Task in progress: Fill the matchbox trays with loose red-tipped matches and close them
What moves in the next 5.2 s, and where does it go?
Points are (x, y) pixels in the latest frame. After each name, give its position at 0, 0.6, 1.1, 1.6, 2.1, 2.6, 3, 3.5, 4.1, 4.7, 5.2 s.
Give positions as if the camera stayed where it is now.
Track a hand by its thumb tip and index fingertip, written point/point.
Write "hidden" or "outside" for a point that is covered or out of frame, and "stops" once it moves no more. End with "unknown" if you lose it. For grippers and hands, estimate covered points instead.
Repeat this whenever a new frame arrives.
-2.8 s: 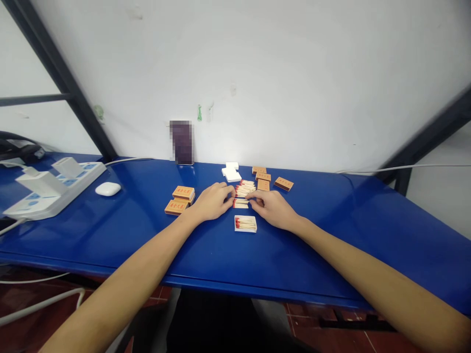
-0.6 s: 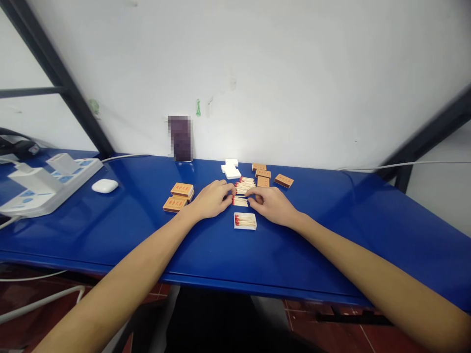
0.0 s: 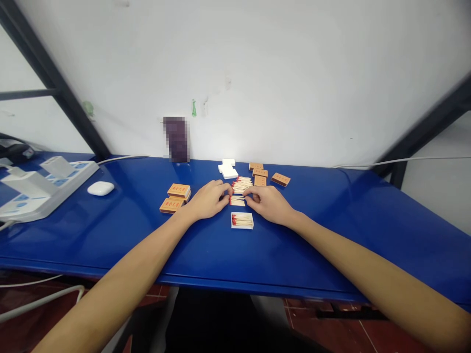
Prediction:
left hand: (228, 197)/(231, 198) (229, 197)/(231, 197) (227, 196)/(231, 198) (224, 197)/(227, 199) (223, 198)/(228, 199) (232, 202)/(233, 197) (234, 206)/(234, 198) stops
right hand: (248, 198)/(244, 199) (246, 197)/(244, 200) (248, 197)/(241, 197) (245, 202)/(241, 198) (244, 204)/(240, 198) (243, 205)/(240, 199) (244, 204)/(240, 202) (244, 205)/(240, 203) (241, 209)/(234, 206) (241, 205)/(236, 202) (242, 205)/(237, 204)

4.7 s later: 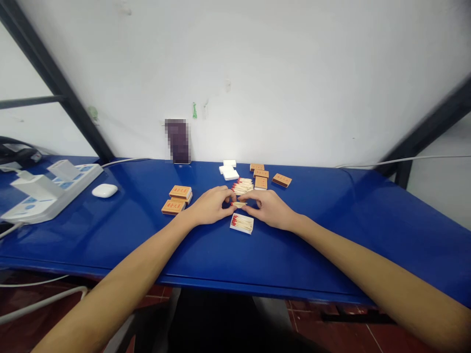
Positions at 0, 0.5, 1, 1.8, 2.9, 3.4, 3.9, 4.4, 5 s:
left hand: (235, 208)/(234, 206) (237, 206)/(238, 204) (237, 206)/(238, 206) (237, 206)/(241, 205) (239, 205)/(240, 203) (238, 204)/(241, 198) (237, 204)/(241, 201) (236, 206)/(243, 202) (237, 206)/(244, 199)
right hand: (242, 206)/(237, 203) (243, 206)/(238, 205) (243, 206)/(237, 204) (244, 206)/(239, 207) (245, 205)/(240, 206) (244, 205)/(240, 204) (245, 204)/(240, 204) (245, 206)/(240, 206) (251, 202)/(249, 203)

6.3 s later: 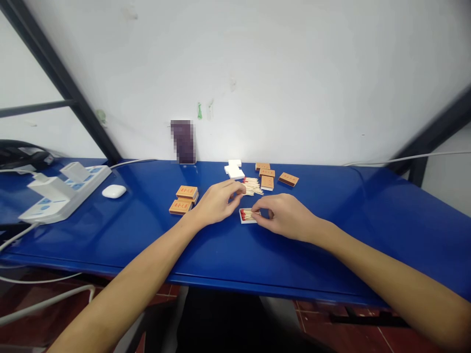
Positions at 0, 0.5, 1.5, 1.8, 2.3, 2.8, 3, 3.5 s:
orange matchbox sleeve: (288, 179) (288, 179) (288, 179) (288, 179) (288, 179) (287, 177) (286, 178) (271, 194)
left hand: (239, 197)/(244, 197) (244, 210)/(249, 211) (246, 220)/(243, 213) (247, 220)/(243, 214) (248, 220)/(245, 213) (249, 221)/(244, 216) (248, 219)/(243, 215) (245, 214)/(245, 209)
right hand: (255, 214)/(253, 216) (265, 193)/(263, 199) (257, 219)/(257, 216) (255, 211)/(256, 214) (255, 211)/(253, 213) (288, 178)/(291, 168) (285, 183)/(283, 172) (277, 193)/(262, 188)

